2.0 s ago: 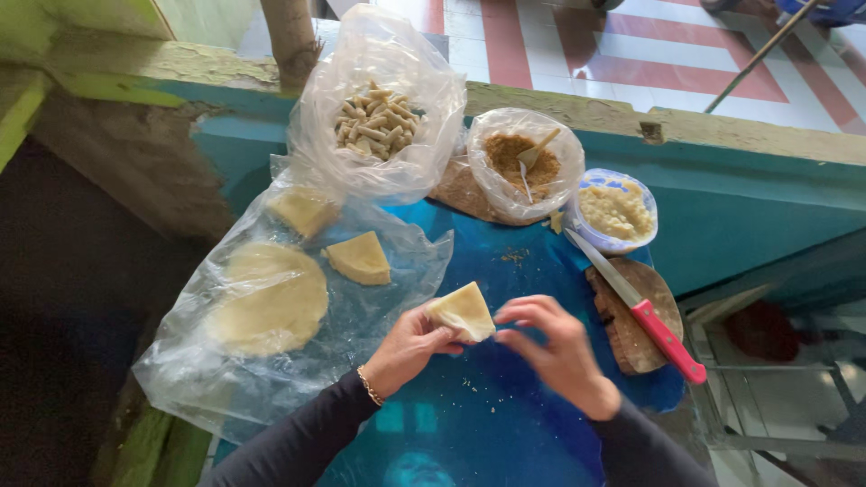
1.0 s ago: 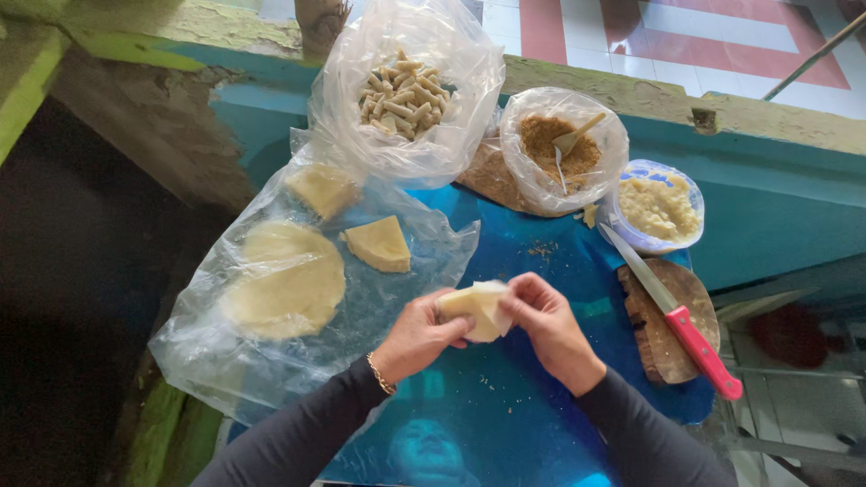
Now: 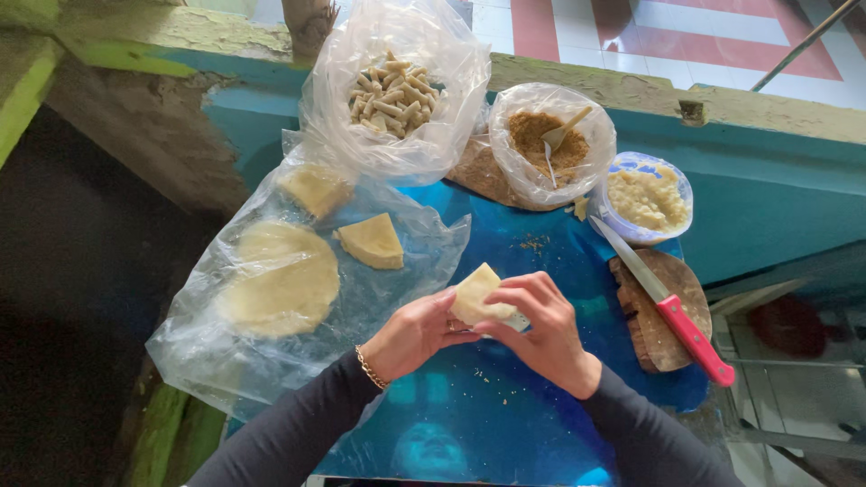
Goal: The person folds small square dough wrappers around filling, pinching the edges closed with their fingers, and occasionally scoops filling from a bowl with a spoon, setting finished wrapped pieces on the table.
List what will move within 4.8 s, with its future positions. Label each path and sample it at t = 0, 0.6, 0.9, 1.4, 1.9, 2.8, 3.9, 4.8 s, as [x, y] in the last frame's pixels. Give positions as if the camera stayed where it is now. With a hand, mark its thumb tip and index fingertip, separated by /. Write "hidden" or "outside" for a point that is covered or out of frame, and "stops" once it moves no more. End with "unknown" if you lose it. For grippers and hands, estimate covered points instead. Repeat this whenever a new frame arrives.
left hand: [448, 290]/[482, 291] [472, 326]/[486, 288] [469, 325]/[483, 286] [470, 325]/[483, 287] [464, 321]/[478, 283] [464, 320]/[482, 284] [456, 303]/[481, 309] [482, 341]/[489, 302]
right hand: [486, 327]/[497, 302] [490, 325]/[487, 313] [486, 321]/[487, 313] [485, 322]/[488, 316] [476, 324]/[478, 310] [483, 319]/[481, 309] [487, 338]/[491, 322] [485, 326]/[483, 323]

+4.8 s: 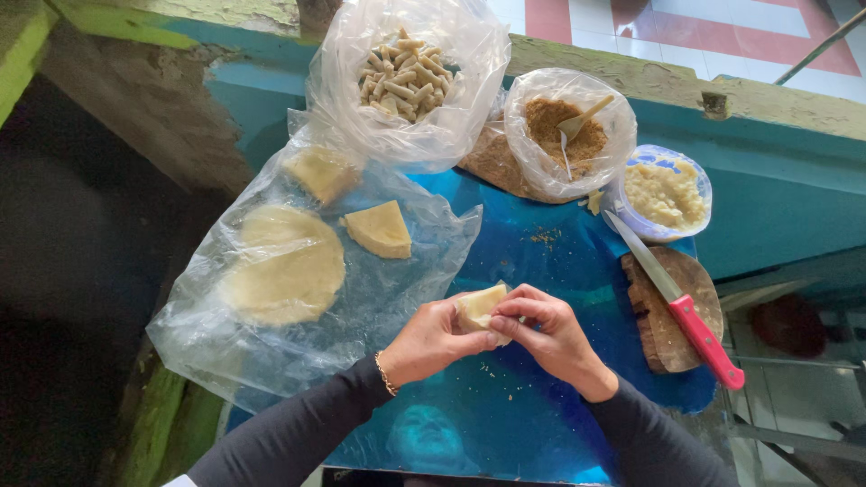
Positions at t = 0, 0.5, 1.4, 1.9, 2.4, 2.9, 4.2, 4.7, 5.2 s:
left hand: [491, 340]/[499, 299] [485, 335]/[499, 294] [484, 332]/[496, 297] [476, 306]/[495, 295] [466, 292]/[497, 309] [476, 305]/[499, 295] [484, 336]/[495, 296] stops
right hand: [494, 324]/[492, 320] [492, 328]/[490, 327] [502, 312]/[502, 310] [493, 326]/[490, 313] [490, 328]/[496, 309] [494, 330]/[496, 312] [500, 325]/[494, 325] [510, 305]/[502, 304] [495, 340]/[494, 327]

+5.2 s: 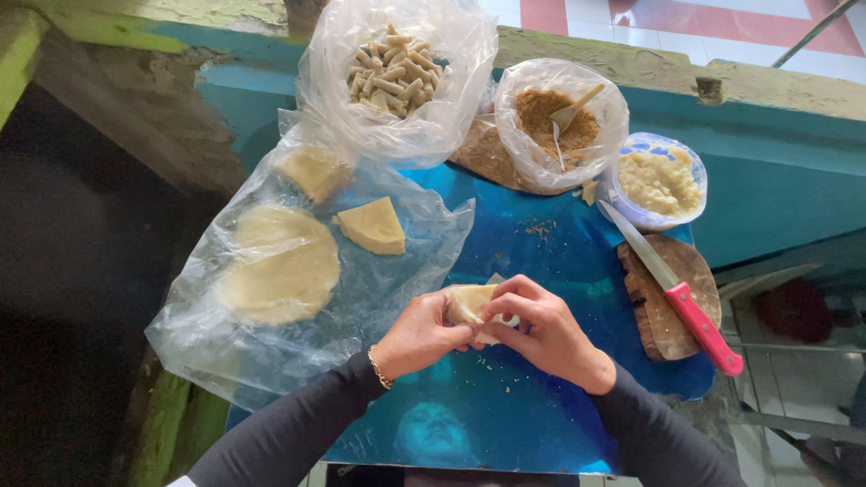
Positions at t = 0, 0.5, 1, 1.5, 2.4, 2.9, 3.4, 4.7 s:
wedge-shaped stack of dough wrappers: [471, 307] [477, 326] [446, 285] [459, 291] [462, 290] [463, 302] [440, 272] [473, 302]
thin dough wrapper: [484, 314] [520, 294] [505, 304] [490, 335] stops
thin dough wrapper: hidden hidden hidden hidden [481, 297] [508, 284] [494, 354] [495, 360]
left hand: [473, 329]/[488, 295] [468, 340]/[480, 330] [432, 287]/[451, 277] [442, 301]/[466, 284] [469, 305]/[483, 279] [462, 307]/[474, 288] [436, 274]/[448, 270] [457, 318]/[480, 292]
right hand: [489, 330]/[487, 318] [547, 271]/[538, 270] [524, 325]/[524, 320] [507, 357]/[513, 334] [481, 313]/[491, 295] [518, 282]/[503, 274] [507, 371]/[495, 350] [512, 323]/[519, 306]

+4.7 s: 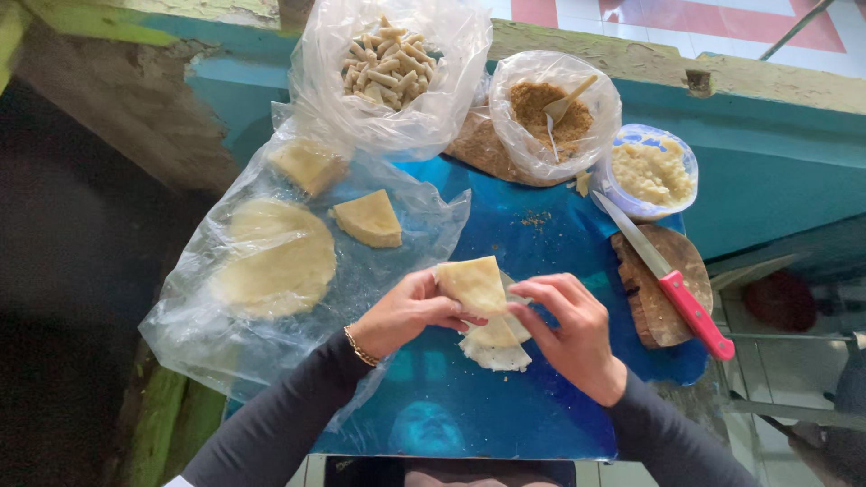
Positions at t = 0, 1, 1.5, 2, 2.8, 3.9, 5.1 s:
wedge-shaped stack of dough wrappers: [472, 287] [458, 278] [450, 283] [401, 268] [381, 269] [373, 278] [367, 281]
thin dough wrapper: hidden [471, 285] [523, 267] [513, 338] [534, 342] [505, 380] [505, 380]
left hand: [457, 303]/[479, 278] [463, 291]/[472, 274] [438, 275]/[456, 267] [374, 252]/[402, 254] [352, 252]/[384, 252] [369, 261]/[366, 256] [478, 417]/[489, 388]
right hand: [512, 307]/[518, 289] [467, 298]/[480, 283] [552, 251]/[537, 253] [529, 359]/[530, 344] [535, 327]/[526, 340] [539, 329]/[543, 312] [654, 216]/[660, 210]

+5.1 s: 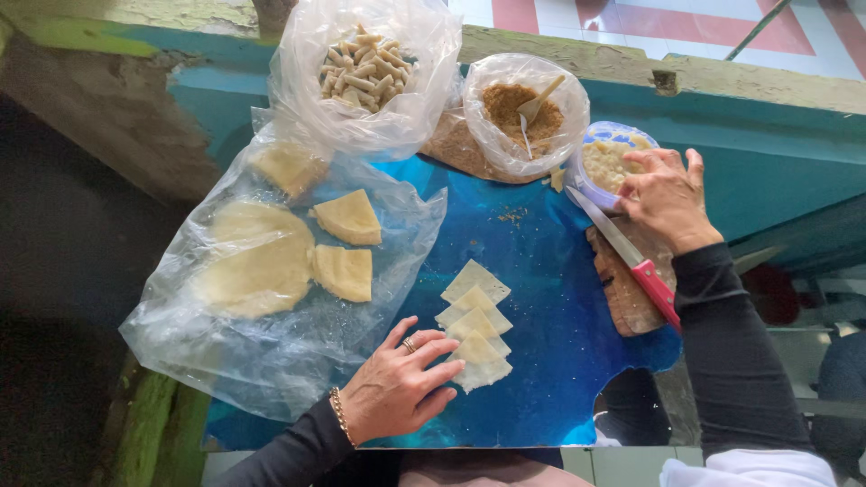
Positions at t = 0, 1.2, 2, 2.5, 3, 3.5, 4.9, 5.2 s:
right hand: [618, 205]/[624, 199] [631, 207]/[635, 203] [637, 210]/[633, 195] [632, 210]/[630, 190] [503, 353]/[458, 330] [511, 324]/[469, 307] [517, 266]/[467, 249] [523, 270]/[466, 258]

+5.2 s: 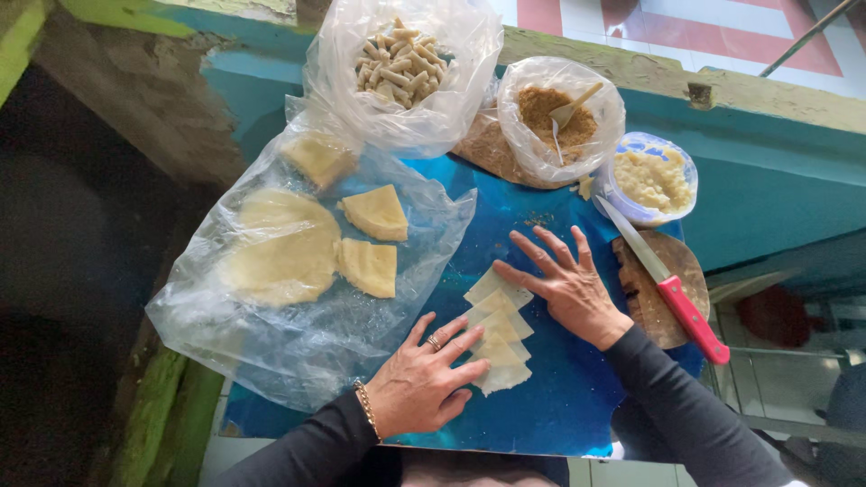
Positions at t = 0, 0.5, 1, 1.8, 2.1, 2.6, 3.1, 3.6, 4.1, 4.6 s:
small clear plastic spoon: [556, 138] [556, 138] [558, 134] [548, 131] [568, 111] [572, 132] [558, 128] [572, 134] [568, 200] [516, 378]
left hand: [461, 398]/[482, 366] [461, 406]/[483, 374] [461, 393]/[481, 360] [463, 396]/[480, 365] [461, 394]/[476, 363] [459, 400]/[477, 370] [460, 393]/[476, 364] [462, 398]/[478, 370] [459, 380]/[475, 359] [497, 385]/[505, 347]
right hand: [552, 280]/[496, 264] [561, 287]/[531, 259] [547, 128]/[563, 126] [549, 128]/[549, 129] [578, 109]/[579, 114] [587, 126]/[581, 139] [569, 124]/[567, 128] [592, 132]/[587, 135] [595, 206]/[584, 215] [535, 384]/[534, 377]

